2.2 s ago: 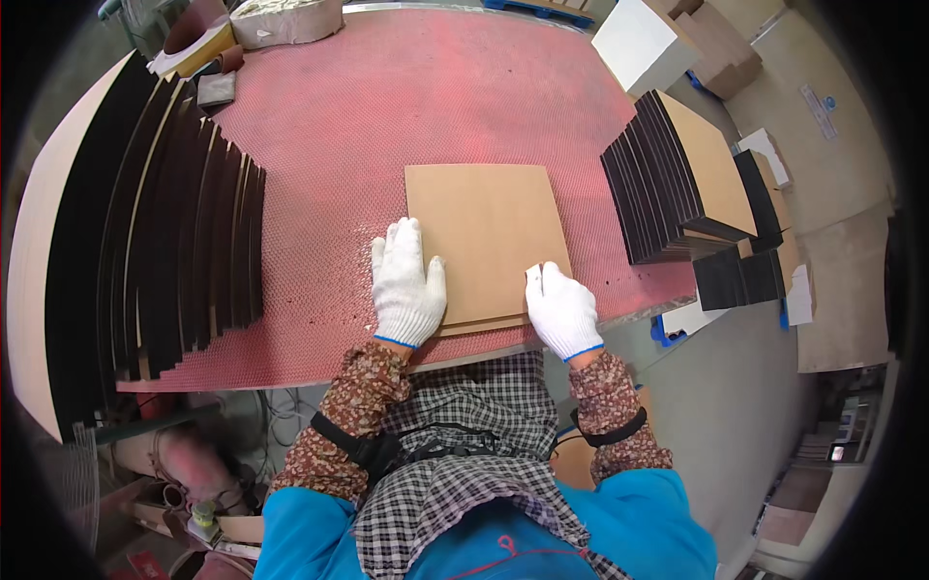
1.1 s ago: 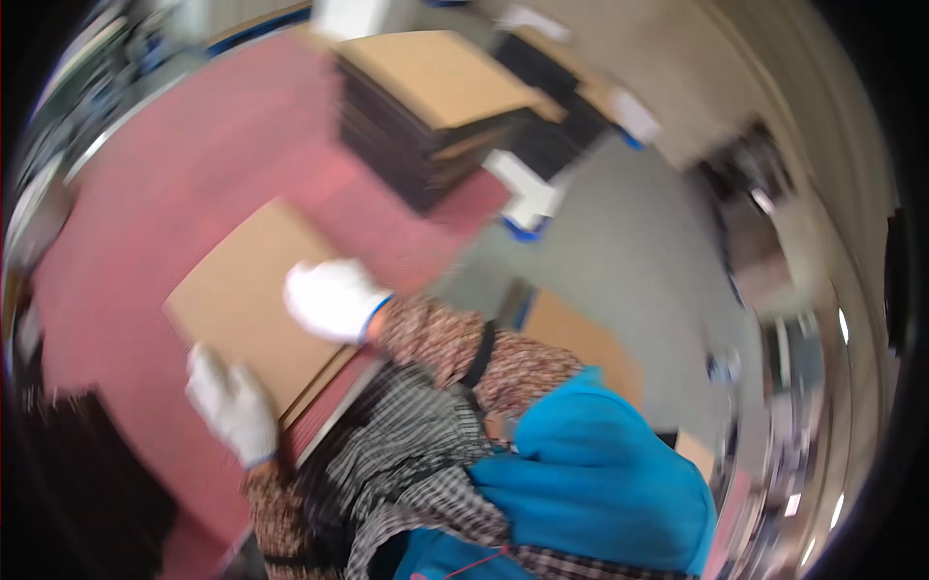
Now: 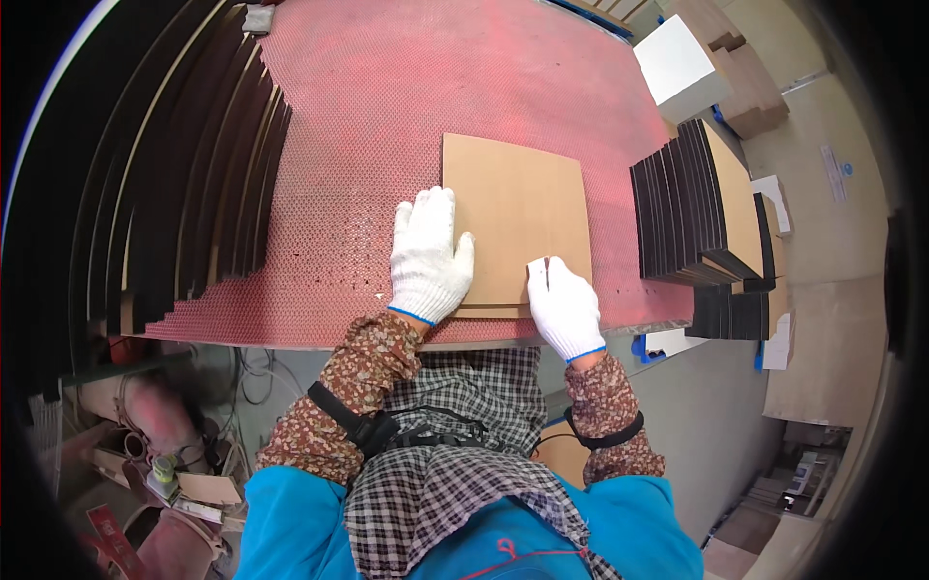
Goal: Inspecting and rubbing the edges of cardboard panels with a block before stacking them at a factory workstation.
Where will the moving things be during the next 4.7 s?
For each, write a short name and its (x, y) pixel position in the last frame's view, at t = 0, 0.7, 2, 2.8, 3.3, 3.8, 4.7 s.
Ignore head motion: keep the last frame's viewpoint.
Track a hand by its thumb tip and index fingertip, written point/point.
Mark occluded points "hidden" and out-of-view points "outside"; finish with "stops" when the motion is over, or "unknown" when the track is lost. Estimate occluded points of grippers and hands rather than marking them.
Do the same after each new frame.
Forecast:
small white sanding block: (537, 268) (532, 221) (512, 261) (582, 316) (500, 436) (96, 484) (556, 298)
left hand: (463, 236)/(444, 192) (463, 235)/(442, 191) (466, 230)/(447, 189) (485, 266)/(444, 204) unknown
right hand: (533, 270)/(543, 277) (530, 228)/(537, 229) (513, 276)/(518, 269) (597, 308)/(575, 295) (519, 430)/(456, 331) (105, 511)/(114, 462) (556, 310)/(560, 293)

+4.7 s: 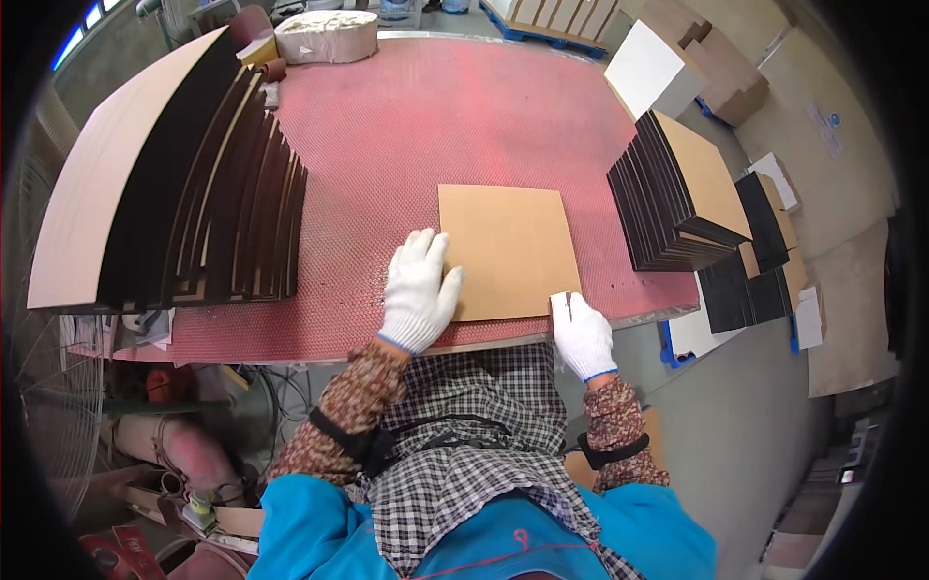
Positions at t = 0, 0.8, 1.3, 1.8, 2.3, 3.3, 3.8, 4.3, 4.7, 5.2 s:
small white sanding block: (559, 303) (538, 214) (555, 299) (529, 255) (529, 251) (498, 214) (563, 287) (540, 358) (576, 355) (520, 220)
tan cardboard panel: (507, 252) (507, 252) (507, 252) (507, 252) (507, 252) (507, 252) (511, 251) (483, 313) (506, 318) (246, 205)
right hand: (560, 313)/(562, 298) (538, 214)/(548, 224) (547, 297)/(558, 303) (525, 256)/(537, 267) (525, 251)/(535, 259) (499, 215)/(508, 222) (560, 283)/(566, 290) (545, 354)/(541, 359) (583, 344)/(564, 346) (552, 192)/(495, 182)

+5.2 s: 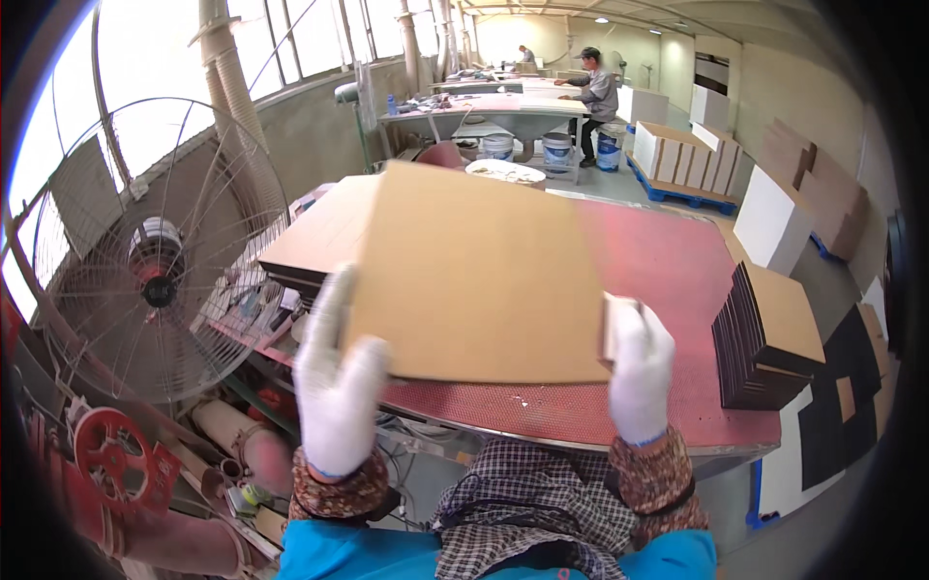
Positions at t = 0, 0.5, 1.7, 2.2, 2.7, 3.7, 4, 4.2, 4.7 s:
small white sanding block: (613, 326) (425, 266) (661, 401) (660, 397) (754, 415) (793, 412) hidden hidden hidden
tan cardboard panel: (479, 278) (350, 227) hidden hidden (348, 214) stops
batch of black-edged cardboard panels: (769, 328) (769, 328) (769, 328) (769, 328) (769, 328) (764, 337) (759, 344) (735, 359) (642, 368)
tan cardboard panel: (784, 310) (784, 310) (784, 310) (784, 310) (784, 310) (772, 316) (765, 327) (739, 341) (641, 350)
left hand: (374, 350)/(339, 278) (230, 266)/(253, 258) (495, 399)/(493, 394) (492, 392)/(489, 389) (514, 379)/(511, 378) (747, 306)/(738, 320) (747, 323)/(732, 325) (710, 346)/(689, 342) (609, 361)/(595, 365)
right hand: (630, 308)/(602, 304) (430, 243)/(423, 260) (661, 408)/(665, 397) (660, 401)/(662, 396) (765, 409)/(757, 405) (808, 397)/(797, 395) (794, 405)/(789, 398) (783, 407)/(779, 401) (705, 400)/(694, 401)

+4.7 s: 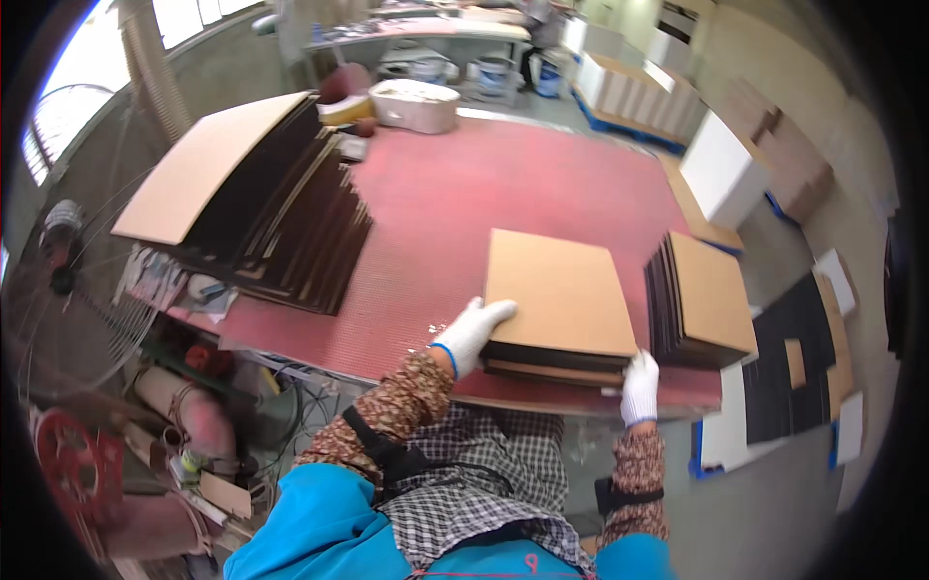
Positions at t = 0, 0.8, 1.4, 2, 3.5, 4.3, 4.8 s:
small white sanding block: hidden (634, 367) (609, 368) (612, 316) (592, 272) (574, 311) (571, 281)
batch of black-edged cardboard panels: (559, 312) (559, 331) (559, 323) stops
tan cardboard panel: (557, 291) (561, 318) stops
left hand: (515, 303)/(505, 304) (507, 282)/(492, 266) (510, 337)/(495, 296) (511, 348)/(501, 299) (517, 341)/(502, 294) stops
right hand: (637, 352)/(625, 352) (634, 376)/(643, 360) (608, 372)/(616, 377) (609, 316)/(618, 326) (592, 283)/(596, 279) (572, 315)/(581, 320) (565, 292)/(576, 288)

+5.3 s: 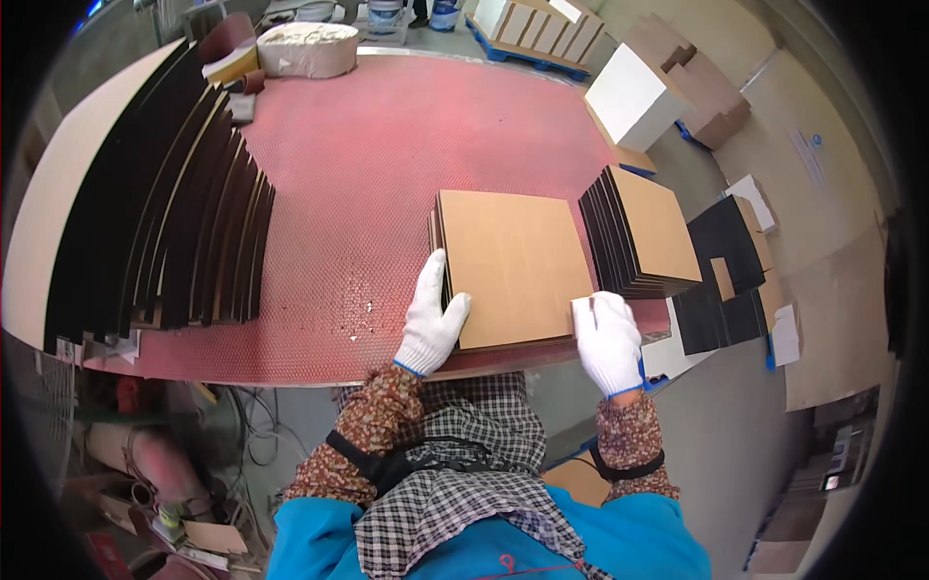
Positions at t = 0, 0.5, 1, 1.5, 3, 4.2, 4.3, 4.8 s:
small white sanding block: (582, 310) (547, 311) (397, 341) (576, 316) (551, 321) (545, 320) (546, 314) (535, 298)
tan cardboard panel: (512, 267) (477, 258) (340, 268) stops
left hand: (463, 299)/(436, 255) (408, 299)/(389, 265) (378, 324)/(353, 286) (466, 300)/(435, 260) (461, 312)/(437, 267) (483, 305)/(460, 263) stops
right hand: (582, 306)/(591, 310) (548, 303)/(555, 313) (395, 340)/(410, 331) (577, 327)/(579, 310) (545, 324)/(557, 326) (543, 332)/(546, 324) (544, 319)/(549, 314) (533, 297)/(544, 306)

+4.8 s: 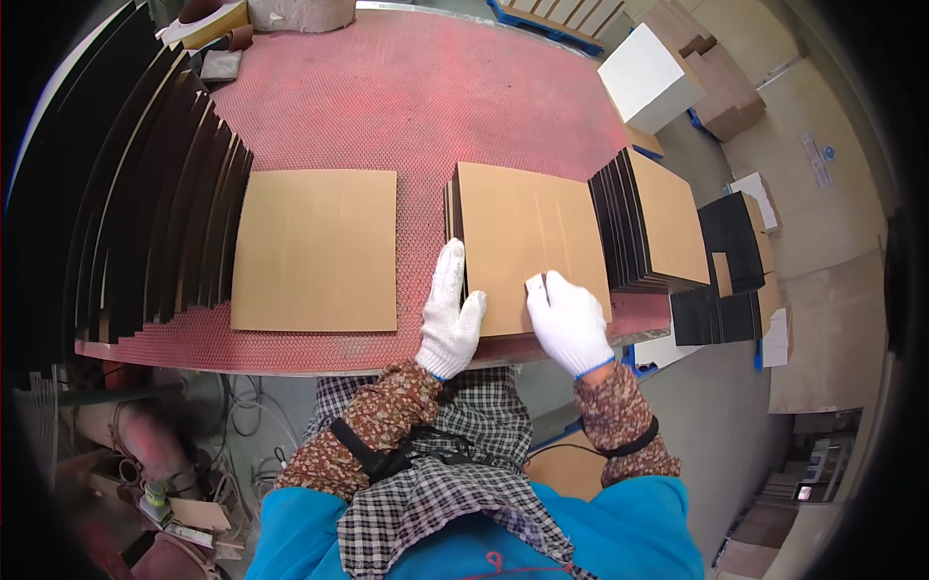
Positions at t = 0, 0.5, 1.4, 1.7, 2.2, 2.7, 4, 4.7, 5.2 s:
small white sanding block: (534, 286) (524, 189) (535, 275) (589, 304) (563, 298) (395, 298) (566, 303) (555, 220) (554, 310)
tan cardboard panel: (531, 246) (531, 246) (531, 246) (539, 257) (492, 251) (311, 250) (315, 241) stops
left hand: (477, 297)/(456, 246) (479, 294)/(458, 246) (479, 291)/(457, 246) (474, 289)/(451, 246) (430, 288)/(409, 244) (346, 317)/(315, 281) (464, 301)/(447, 247) stops
right hand: (532, 284)/(543, 294) (524, 191)/(528, 196) (538, 271)/(543, 282) (590, 300)/(594, 306) (570, 287)/(572, 297) (388, 298)/(405, 297) (565, 304)/(573, 312) (556, 218)/(561, 227) (551, 310)/(562, 318)

